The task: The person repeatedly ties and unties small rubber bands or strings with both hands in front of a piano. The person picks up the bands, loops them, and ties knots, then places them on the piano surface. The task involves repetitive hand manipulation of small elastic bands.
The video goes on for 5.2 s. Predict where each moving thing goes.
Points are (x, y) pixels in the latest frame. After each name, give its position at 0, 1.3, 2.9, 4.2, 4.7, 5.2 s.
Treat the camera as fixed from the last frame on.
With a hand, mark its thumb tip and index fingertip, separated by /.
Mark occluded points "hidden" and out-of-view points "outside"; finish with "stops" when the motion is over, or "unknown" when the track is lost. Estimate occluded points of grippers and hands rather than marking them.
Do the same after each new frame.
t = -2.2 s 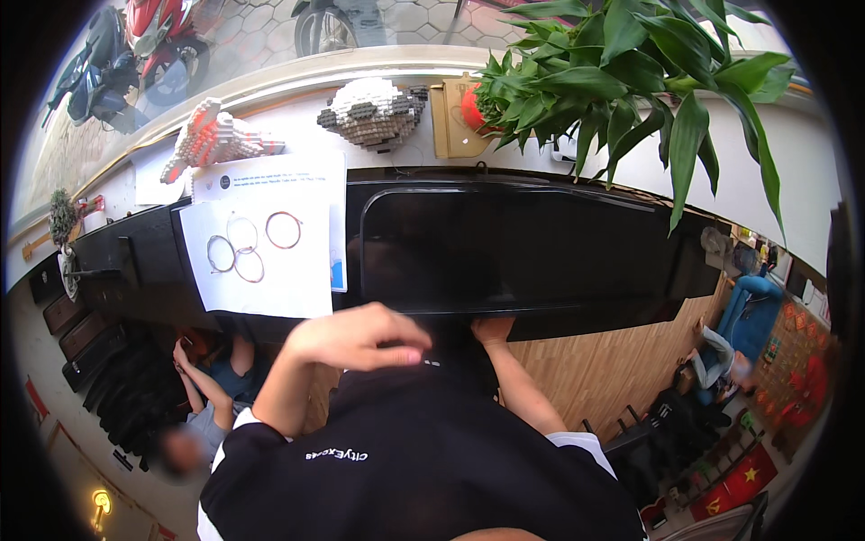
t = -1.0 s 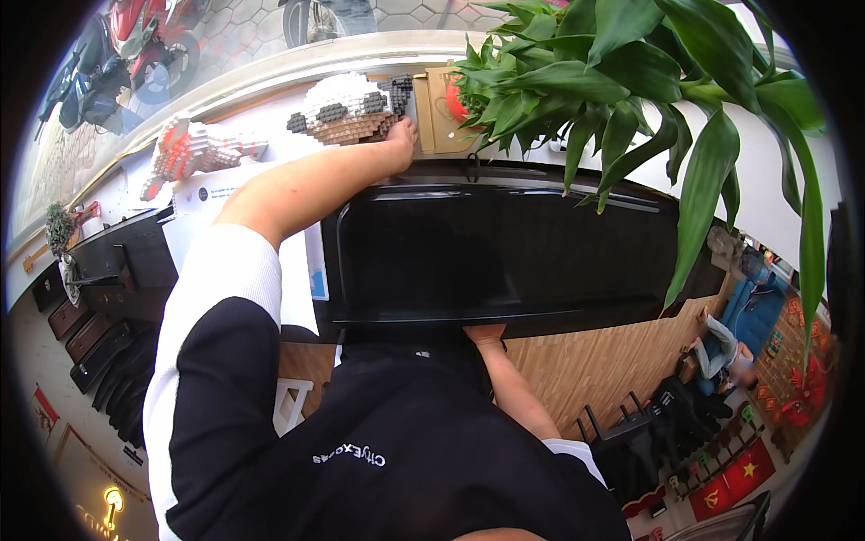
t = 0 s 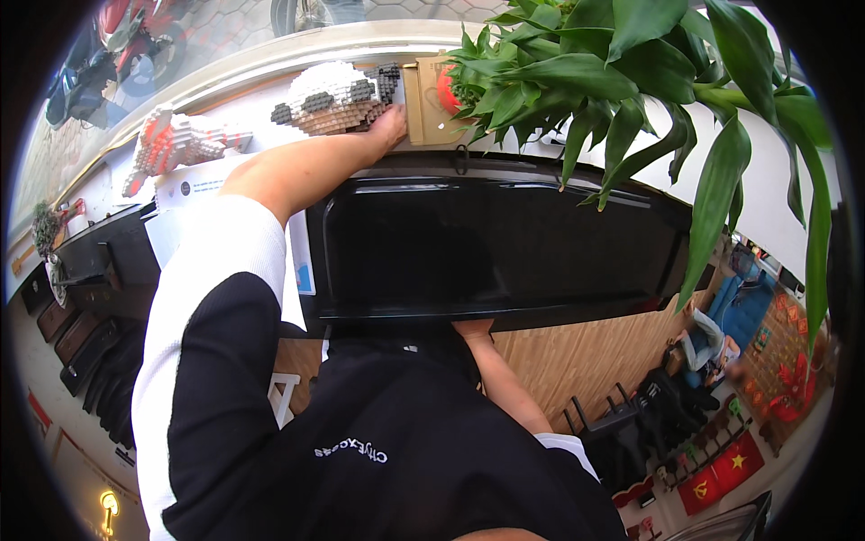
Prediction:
left hand: (396, 130)/(398, 120) (395, 149)/(390, 150) (278, 334)/(284, 347) unknown
right hand: (447, 298)/(460, 279) (447, 295)/(461, 276) (425, 310)/(424, 306) unknown

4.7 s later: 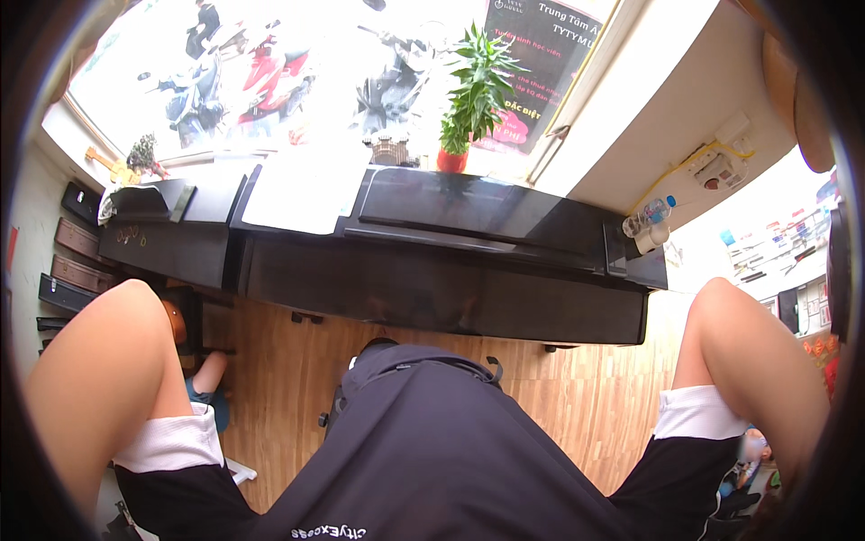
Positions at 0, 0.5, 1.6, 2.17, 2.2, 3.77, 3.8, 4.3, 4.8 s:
thin silver instrument string: hidden hidden (340, 239) hidden hidden hidden hidden hidden (429, 184)

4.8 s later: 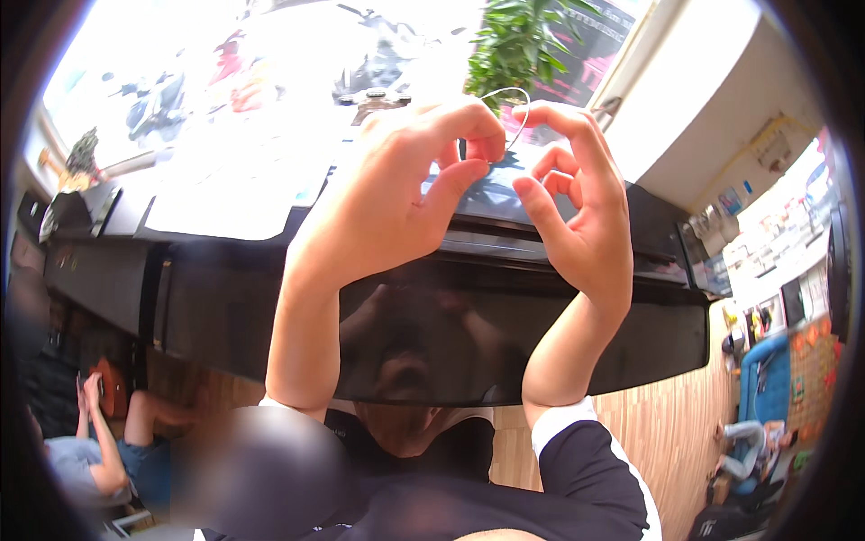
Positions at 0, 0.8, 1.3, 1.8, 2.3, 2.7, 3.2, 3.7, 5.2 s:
thin silver instrument string: (516, 97) (529, 147) (500, 155) (494, 169) (498, 167) (500, 159) (505, 175) (500, 178) (507, 162)
left hand: (474, 155)/(489, 153) (501, 148)/(513, 132) (487, 151)/(497, 140) (476, 170)/(493, 155) (490, 160)/(506, 135) (490, 143)/(496, 132) (509, 144)/(513, 137) (514, 125)/(513, 117) (494, 129)/(495, 124)
right hand: (522, 173)/(532, 114) (551, 143)/(551, 148) (527, 163)/(513, 151) (513, 173)/(511, 167) (522, 161)/(518, 158) (524, 159)/(512, 148) (539, 167)/(518, 160) (527, 165)/(510, 165) (543, 156)/(528, 149)

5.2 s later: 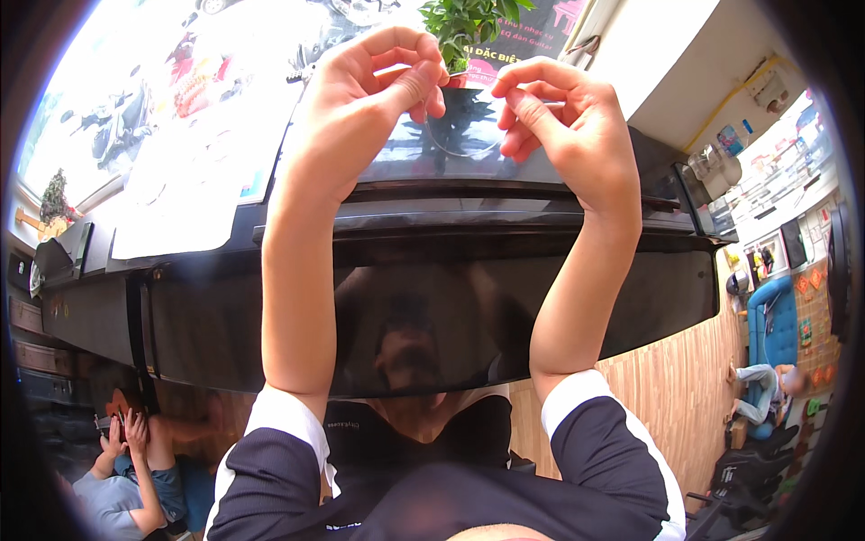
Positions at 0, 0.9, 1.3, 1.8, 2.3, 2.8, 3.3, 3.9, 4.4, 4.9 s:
thin silver instrument string: (468, 111) (477, 131) (491, 118) (480, 96) (479, 140) (491, 136) (488, 128) (478, 121) (480, 96) (491, 143)
left hand: (443, 73)/(445, 68) (449, 79)/(463, 54) (448, 77)/(455, 64) (453, 86)/(449, 84) (473, 128)/(464, 105) (475, 114)/(459, 111) (465, 92)/(463, 86) (453, 101)/(465, 88) (437, 91)/(453, 87) (475, 147)/(465, 128)
right hand: (511, 98)/(491, 91) (520, 89)/(500, 76) (534, 84)/(512, 72) (521, 74)/(503, 70) (490, 104)/(473, 98) (505, 103)/(493, 100) (487, 112)/(475, 111) (505, 112)/(495, 111) (520, 88)/(503, 84) (482, 100)/(472, 92)

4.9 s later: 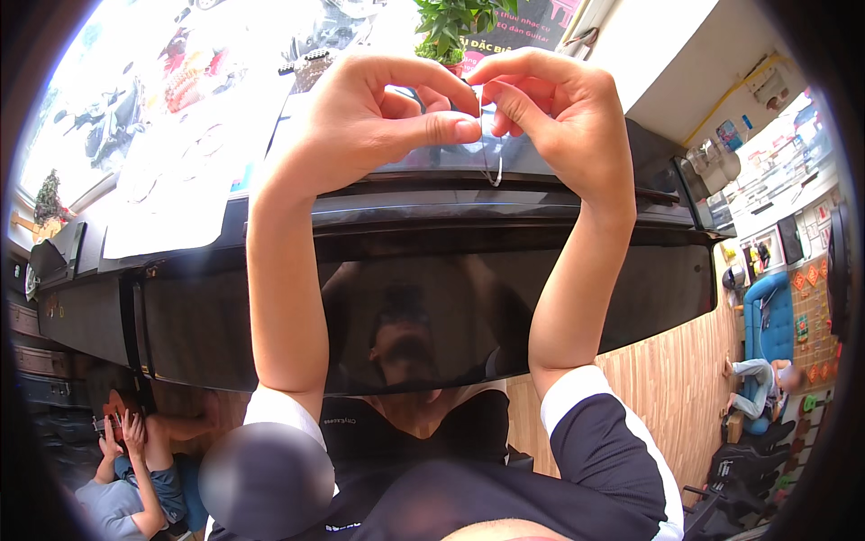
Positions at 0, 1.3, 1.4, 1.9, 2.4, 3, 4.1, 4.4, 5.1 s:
thin silver instrument string: (491, 133) (515, 103) (514, 102) (484, 105) (486, 85) (489, 121) (468, 107) (464, 102) (470, 90)
left hand: (474, 137)/(464, 117) (433, 67)/(443, 60) (436, 63)/(446, 53) (441, 69)/(435, 63) (442, 77)/(454, 62) (469, 74)/(469, 81) (498, 128)/(496, 110) (499, 112)/(488, 103) (493, 95)/(483, 93)
right hand: (481, 89)/(471, 80) (580, 64)/(567, 60) (579, 63)/(569, 57) (540, 69)/(528, 59) (515, 79)/(504, 74) (509, 79)/(495, 76) (521, 67)/(506, 65) (516, 64)/(501, 67) (516, 72)/(502, 69)

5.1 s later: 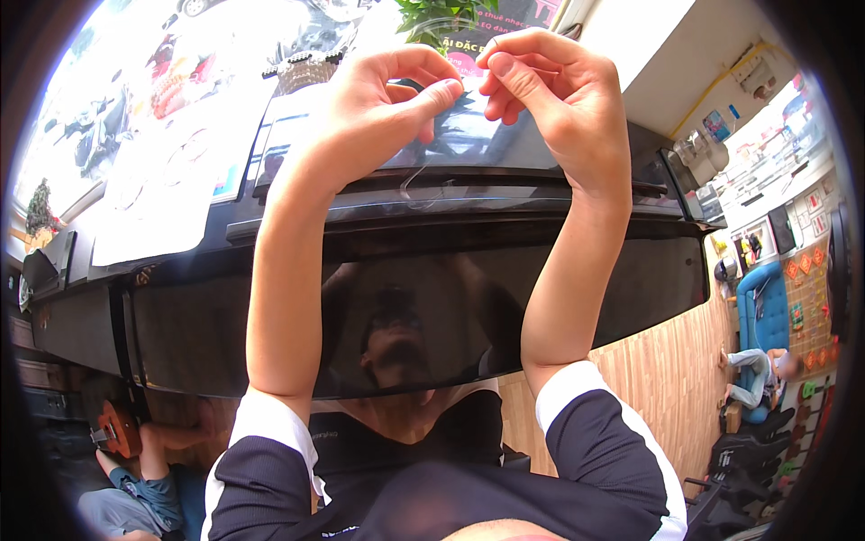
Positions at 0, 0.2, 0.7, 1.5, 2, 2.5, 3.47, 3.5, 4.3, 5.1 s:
thin silver instrument string: (446, 84) (446, 83) (445, 80) (449, 97) (454, 99) (446, 97) (438, 100) (439, 100) (454, 108) (450, 140)
left hand: (469, 87)/(460, 87) (463, 86)/(461, 87) (417, 32)/(424, 54) (417, 48)/(430, 65) (435, 63)/(436, 65) (421, 63)/(406, 88) (407, 48)/(405, 60) (413, 52)/(408, 62) (442, 62)/(441, 63) (460, 52)/(476, 29)
right hand: (491, 63)/(478, 61) (492, 58)/(479, 56) (487, 67)/(479, 71) (485, 72)/(480, 70) (479, 71)/(475, 69) (485, 79)/(479, 74) (493, 84)/(481, 76) (495, 84)/(482, 75) (478, 95)/(461, 53) (490, 93)/(499, 80)

